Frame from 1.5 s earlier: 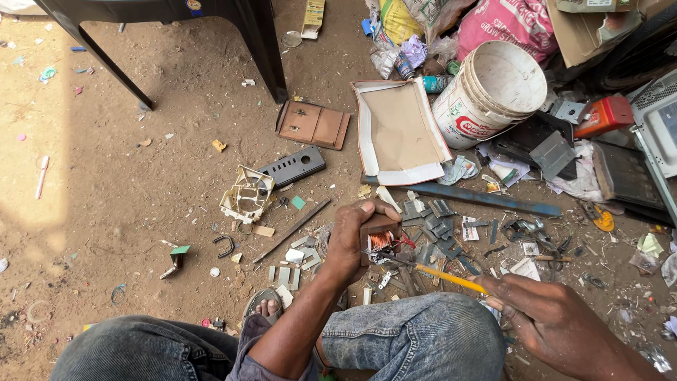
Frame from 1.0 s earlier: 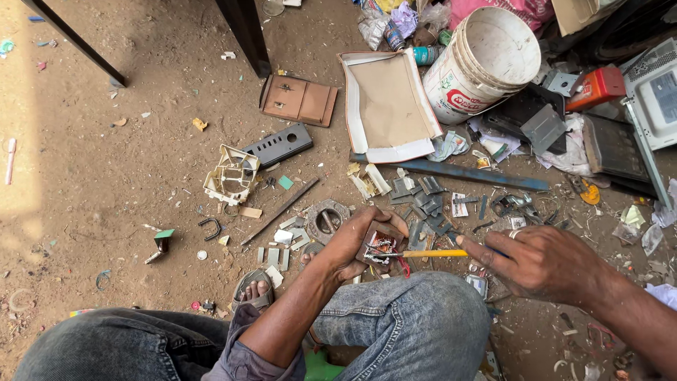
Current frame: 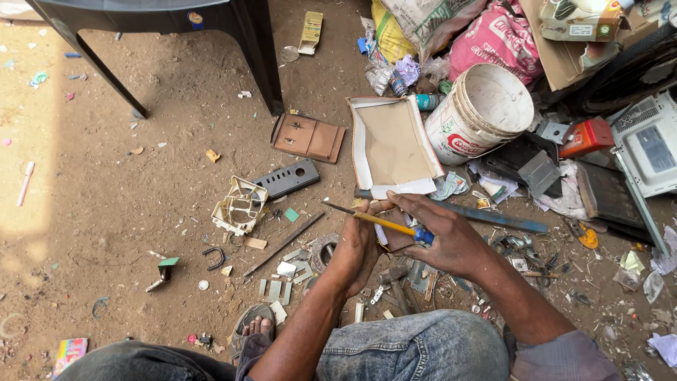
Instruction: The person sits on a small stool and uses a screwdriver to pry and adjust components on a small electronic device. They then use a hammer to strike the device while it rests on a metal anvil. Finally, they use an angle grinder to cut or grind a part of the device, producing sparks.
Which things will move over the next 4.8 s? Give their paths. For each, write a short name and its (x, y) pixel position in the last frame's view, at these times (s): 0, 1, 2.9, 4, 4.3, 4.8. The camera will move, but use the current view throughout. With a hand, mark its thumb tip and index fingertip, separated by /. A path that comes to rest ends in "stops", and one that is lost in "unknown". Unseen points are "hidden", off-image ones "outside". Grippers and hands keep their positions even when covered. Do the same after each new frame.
small brown transformer with red wires: (395, 230) (411, 234) (386, 234) (362, 203) (327, 198) (314, 209)
yellow screwdriver with blue handle: (389, 224) (443, 214) (386, 207) (442, 200) (399, 239) (380, 261)
left hand: (360, 202)/(397, 202) (384, 251)/(393, 201) (301, 190)/(299, 197) (343, 207)/(363, 185) (303, 194)/(330, 178) (276, 196)/(319, 181)
right hand: (400, 258)/(392, 195) (417, 262)/(430, 210) (363, 240)/(374, 200) (419, 238)/(419, 207) (421, 272)/(416, 235) (418, 302)/(404, 271)

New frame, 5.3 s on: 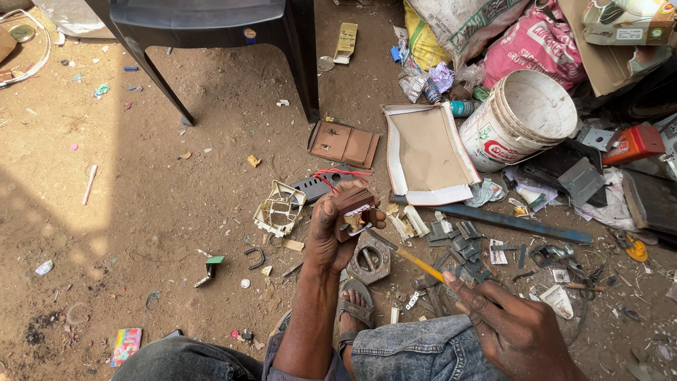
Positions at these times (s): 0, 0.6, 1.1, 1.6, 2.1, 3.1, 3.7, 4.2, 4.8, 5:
small brown transformer with red wires: (354, 212) (370, 211) (350, 207) (348, 203) (338, 197) (341, 199) (352, 201) (359, 201) (385, 209) (363, 198)
yellow screwdriver with blue handle: (423, 266) (436, 258) (398, 261) (412, 255) (384, 251) (387, 254) (405, 272) (418, 270) (424, 283) (411, 275)
left hand: (327, 207)/(359, 186) (359, 207)/(375, 194) (317, 206)/(350, 189) (329, 195)/(353, 179) (303, 202)/(342, 181) (306, 199)/(355, 178) (334, 216)/(357, 174) (392, 225)/(353, 171) (413, 236)/(364, 174) (395, 215)/(344, 163)
right hand: (468, 313)/(451, 276) (509, 309)/(465, 270) (422, 318)/(414, 275) (460, 305)/(432, 265) (404, 298)/(401, 263) (406, 294)/(402, 259) (413, 309)/(415, 271) (437, 294)/(426, 290) (439, 302)/(420, 302) (427, 301)/(420, 316)

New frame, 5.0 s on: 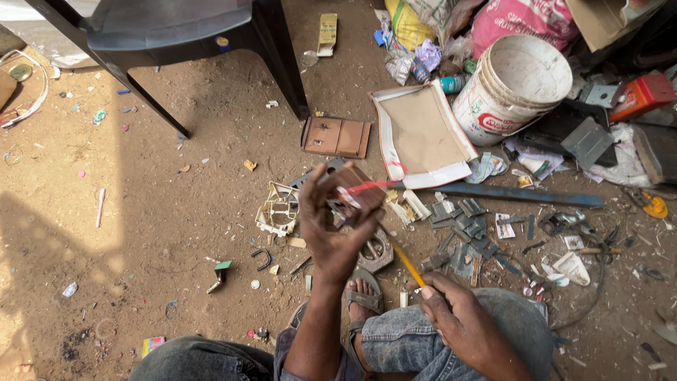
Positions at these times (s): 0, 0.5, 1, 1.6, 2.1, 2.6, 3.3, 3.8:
small brown transformer with red wires: (354, 193) (321, 231) (413, 236) (437, 202) stops
yellow screwdriver with blue handle: (408, 265) (540, 231) (609, 245) (541, 301) (487, 372) hidden hidden hidden
left hand: (376, 209)/(317, 164) (320, 212)/(322, 214) (409, 231)/(393, 225) (369, 203)/(364, 199) (390, 195)/(384, 189) (368, 213)/(358, 197) (262, 356)/(262, 330) (226, 328)/(229, 326)
right hand: (426, 289)/(422, 304) (533, 265)/(509, 253) (592, 279)/(566, 261) (527, 308)/(531, 300) outside/(492, 374) (509, 322)/(514, 316) (430, 263)/(437, 248) unknown

